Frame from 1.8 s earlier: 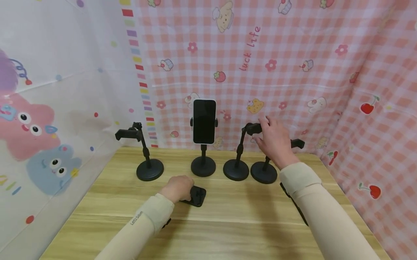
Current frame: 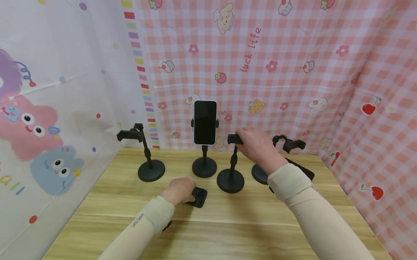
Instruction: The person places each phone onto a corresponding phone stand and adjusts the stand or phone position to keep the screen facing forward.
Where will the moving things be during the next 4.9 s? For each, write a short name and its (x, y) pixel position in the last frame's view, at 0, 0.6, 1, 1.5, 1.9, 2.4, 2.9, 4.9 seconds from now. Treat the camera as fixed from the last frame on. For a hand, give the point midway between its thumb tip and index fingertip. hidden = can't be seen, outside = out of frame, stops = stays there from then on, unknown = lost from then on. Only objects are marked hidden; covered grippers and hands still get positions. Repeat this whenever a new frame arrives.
right hand: (234, 142) (234, 140) (233, 139) (234, 140) (236, 139) (241, 140) (251, 143) unknown

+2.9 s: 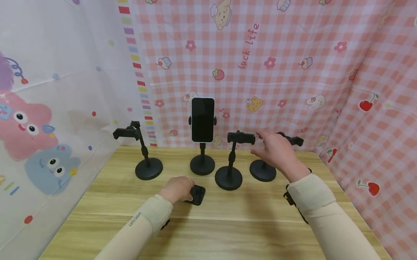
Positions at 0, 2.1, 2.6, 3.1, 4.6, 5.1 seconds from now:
black smartphone: hidden (305, 203) (305, 204) (305, 203) (301, 205) (294, 203)

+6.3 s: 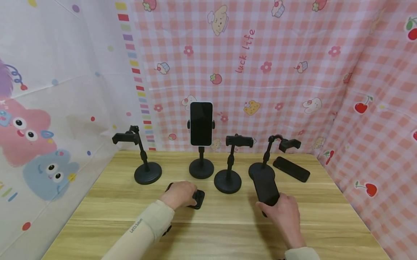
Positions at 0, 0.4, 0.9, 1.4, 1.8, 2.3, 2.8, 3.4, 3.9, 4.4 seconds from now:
black smartphone: (268, 191) (266, 184) (266, 175) (265, 165) (262, 158) (256, 151) (247, 147) (242, 145) stops
left hand: (195, 195) (196, 195) (200, 191) (206, 181) (211, 176) (217, 168) (222, 150) (228, 141) (229, 143) (231, 144)
right hand: (264, 197) (262, 189) (261, 181) (261, 172) (258, 166) (252, 160) (243, 156) (239, 154) (241, 152) (241, 151)

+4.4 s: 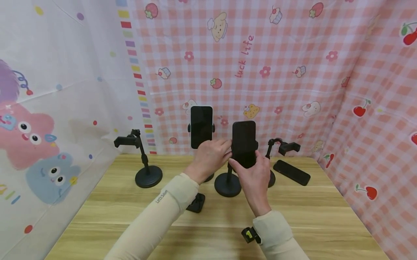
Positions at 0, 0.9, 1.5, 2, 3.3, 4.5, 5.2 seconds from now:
right hand: (240, 153) (239, 152) (241, 151) (242, 151) (245, 139) stops

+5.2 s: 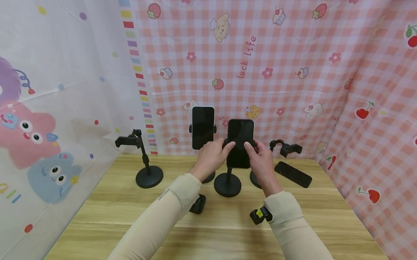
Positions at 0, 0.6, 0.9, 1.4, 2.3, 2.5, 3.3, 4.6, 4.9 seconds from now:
black smartphone: (240, 144) (240, 144) (239, 144) (239, 144) (239, 141) (239, 140) (240, 135) stops
left hand: (227, 147) (227, 147) (227, 147) (228, 143) (220, 160) (217, 165) (205, 192) (190, 201) (187, 202)
right hand: (243, 140) (242, 141) (242, 142) (241, 141) (241, 138) (242, 137) (242, 133) (242, 151) (238, 165)

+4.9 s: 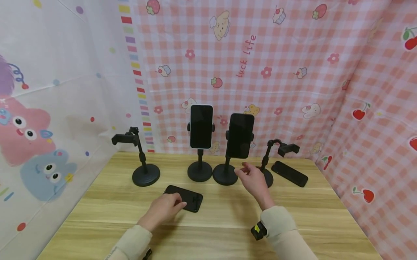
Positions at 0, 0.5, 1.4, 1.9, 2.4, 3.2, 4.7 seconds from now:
black phone stand with angled clamp: (142, 157) (142, 157) (142, 157) (142, 157) (142, 157) (143, 157) (154, 167)
left hand: (184, 201) (176, 208) (154, 198) (146, 185) (143, 170) (145, 151) (156, 160)
right hand: (236, 164) (230, 196) (239, 226) (239, 227) (238, 228) (240, 226) (237, 225)

